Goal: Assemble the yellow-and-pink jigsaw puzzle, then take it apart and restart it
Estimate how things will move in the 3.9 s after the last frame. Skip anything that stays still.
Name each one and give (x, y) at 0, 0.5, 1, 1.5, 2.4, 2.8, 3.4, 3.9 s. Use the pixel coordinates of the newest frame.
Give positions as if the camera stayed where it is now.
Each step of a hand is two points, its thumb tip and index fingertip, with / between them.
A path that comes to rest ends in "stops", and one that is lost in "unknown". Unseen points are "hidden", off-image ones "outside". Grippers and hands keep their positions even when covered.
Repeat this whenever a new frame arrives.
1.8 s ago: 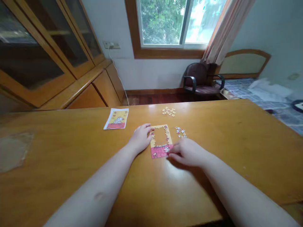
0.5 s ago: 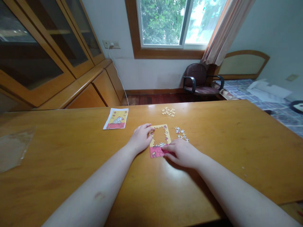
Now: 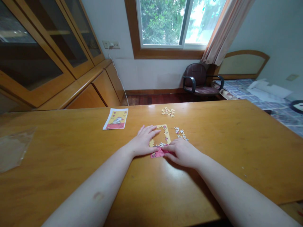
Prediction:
left hand: (159, 150)/(161, 132) (159, 150)/(160, 135) (159, 150)/(161, 134) (158, 150)/(161, 137) (159, 150)/(158, 142) stops

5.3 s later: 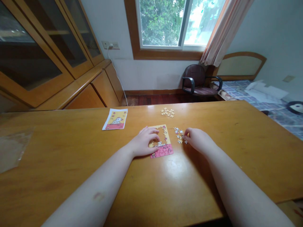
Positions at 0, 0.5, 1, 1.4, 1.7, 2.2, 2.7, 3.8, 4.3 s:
white patterned jigsaw piece: (179, 137) (179, 137) (179, 137) (179, 137) (179, 137) (179, 137) (176, 140) (173, 144) (169, 146)
left hand: (157, 149)/(158, 143) (158, 153)/(161, 145) (158, 150)/(160, 142) (158, 147)/(160, 140) (157, 143)/(158, 138) (157, 142)/(158, 137) (156, 141)/(158, 136) (158, 149)/(158, 144) (158, 149)/(158, 145)
right hand: (186, 136)/(185, 137) (182, 143)/(179, 141) (183, 145)/(181, 143) (187, 137)/(185, 137) (191, 137)/(189, 137) (181, 138)/(181, 138) (179, 142)/(177, 141) (176, 145)/(175, 144) (172, 145)/(172, 145)

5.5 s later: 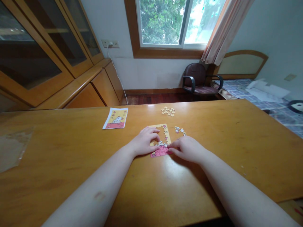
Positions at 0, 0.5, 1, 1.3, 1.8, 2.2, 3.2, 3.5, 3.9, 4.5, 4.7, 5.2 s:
right hand: (168, 150)/(169, 151) (168, 151)/(169, 152) (167, 151)/(166, 148) (166, 152)/(166, 146) (168, 149)/(168, 145) (167, 149)/(168, 145) (167, 150)/(167, 146) (167, 150)/(167, 146) (167, 150)/(166, 146) (167, 149)/(166, 145) stops

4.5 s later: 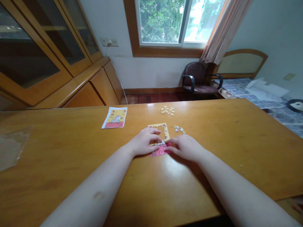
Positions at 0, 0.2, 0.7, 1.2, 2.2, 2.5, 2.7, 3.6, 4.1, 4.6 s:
white patterned jigsaw piece: hidden hidden hidden hidden hidden (184, 134) (183, 134) (176, 141) (166, 147) (160, 148)
left hand: (160, 147)/(161, 143) (159, 147)/(161, 143) (159, 147)/(161, 144) (159, 147)/(161, 144) (156, 138)/(159, 132) (153, 134)/(153, 124) (158, 141)/(156, 125) (157, 139)/(156, 126) (156, 137)/(156, 126) (158, 141)/(159, 139)
right hand: (166, 149)/(166, 144) (167, 147)/(167, 143) (167, 147)/(167, 142) (167, 148)/(166, 143) (183, 131)/(181, 129) (188, 130)/(188, 131) (185, 132)/(187, 132) (180, 141)/(179, 141) (168, 149)/(168, 149) (166, 146)/(165, 146)

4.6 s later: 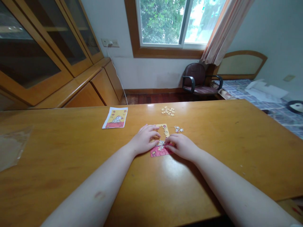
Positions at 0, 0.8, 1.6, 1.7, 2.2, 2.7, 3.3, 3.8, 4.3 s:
left hand: (158, 142)/(160, 139) (159, 147)/(159, 144) (157, 145)/(156, 144) (157, 145)/(156, 143) (156, 141)/(156, 142) (154, 142)/(159, 135) (156, 144)/(162, 135) (151, 139)/(158, 133) (152, 142)/(158, 134)
right hand: (166, 147)/(165, 146) (164, 150)/(162, 148) (163, 155)/(159, 146) (163, 156)/(159, 146) stops

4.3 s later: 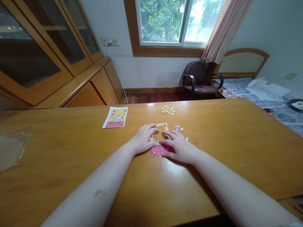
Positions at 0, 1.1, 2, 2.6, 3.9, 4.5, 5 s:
left hand: (152, 141)/(159, 134) (154, 141)/(160, 128) (151, 142)/(157, 140) (155, 142)/(159, 141) stops
right hand: (163, 156)/(160, 143) (163, 158)/(159, 144) (164, 155)/(160, 143) (192, 137)/(193, 139) (183, 148)/(183, 149) (180, 148)/(180, 147) (182, 151)/(180, 146)

